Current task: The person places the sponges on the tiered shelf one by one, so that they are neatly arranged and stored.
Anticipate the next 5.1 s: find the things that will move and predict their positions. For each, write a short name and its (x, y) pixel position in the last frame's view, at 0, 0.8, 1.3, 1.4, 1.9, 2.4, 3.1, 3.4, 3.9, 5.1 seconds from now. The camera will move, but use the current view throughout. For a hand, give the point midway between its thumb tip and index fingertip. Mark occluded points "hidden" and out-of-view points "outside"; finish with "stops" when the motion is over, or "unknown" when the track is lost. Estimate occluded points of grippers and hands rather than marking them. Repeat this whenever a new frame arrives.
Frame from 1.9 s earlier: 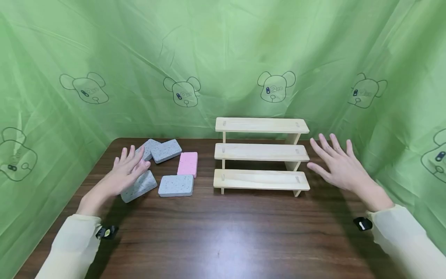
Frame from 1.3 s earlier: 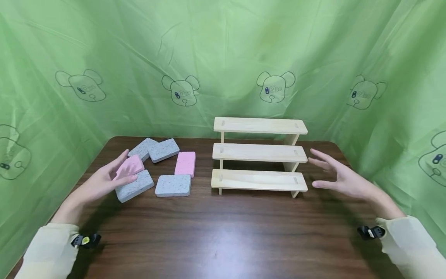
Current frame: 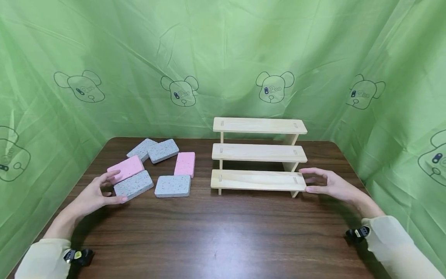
gray speckled sponge: (134, 186) (134, 186) (134, 186) (134, 186) (135, 187) (135, 188) (135, 183) (135, 182) (136, 181) (171, 153)
left hand: (119, 185) (123, 189) (123, 190) (123, 191) (122, 194) (121, 194) (121, 189) (121, 188) (121, 187) (157, 157)

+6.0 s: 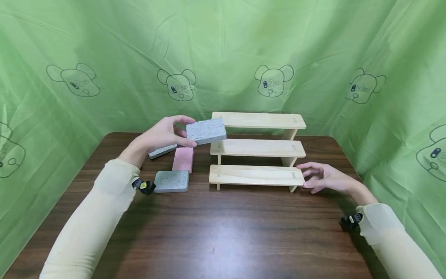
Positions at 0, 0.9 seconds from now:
gray speckled sponge: (206, 131) (256, 116)
left hand: (193, 133) (243, 118)

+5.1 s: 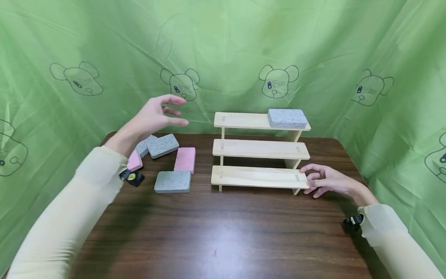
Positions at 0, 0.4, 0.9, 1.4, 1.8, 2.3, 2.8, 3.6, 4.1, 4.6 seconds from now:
pink sponge: (132, 162) (132, 162) (132, 162) (132, 162) (132, 162) (126, 165) (126, 164) (127, 162) (134, 159) (144, 159)
left hand: (184, 113) (141, 127) (109, 147) (109, 161) (108, 163) (110, 166) (110, 168) (113, 168) (119, 165) (127, 164)

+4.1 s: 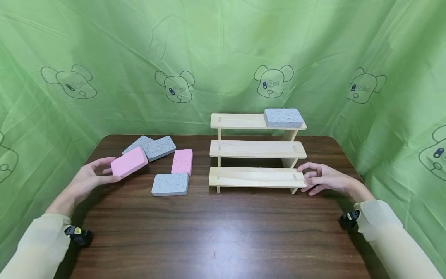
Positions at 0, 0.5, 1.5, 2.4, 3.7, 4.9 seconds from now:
pink sponge: (129, 162) (139, 162) (150, 157) (180, 137) (234, 116) (239, 116)
left hand: (114, 169) (122, 168) (135, 161) (165, 140) (219, 114) (226, 111)

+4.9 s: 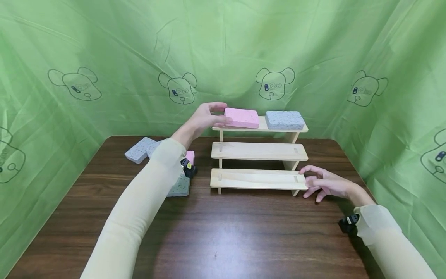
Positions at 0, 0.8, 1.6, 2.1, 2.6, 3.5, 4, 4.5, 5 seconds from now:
left hand: (228, 113) (229, 115) (224, 115) (197, 124) (172, 148) (159, 181) (159, 183) (159, 185) (160, 188)

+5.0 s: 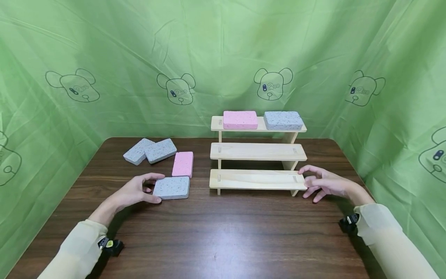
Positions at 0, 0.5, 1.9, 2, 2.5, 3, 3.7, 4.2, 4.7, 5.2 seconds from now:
gray speckled sponge: (171, 188) (171, 187) (189, 177) (191, 176) (205, 165) (220, 152) (239, 147) (255, 148) (270, 150) (279, 151)
left hand: (159, 190) (159, 189) (173, 172) (174, 172) (189, 162) (204, 150) (224, 144) (241, 144) (259, 147) (269, 148)

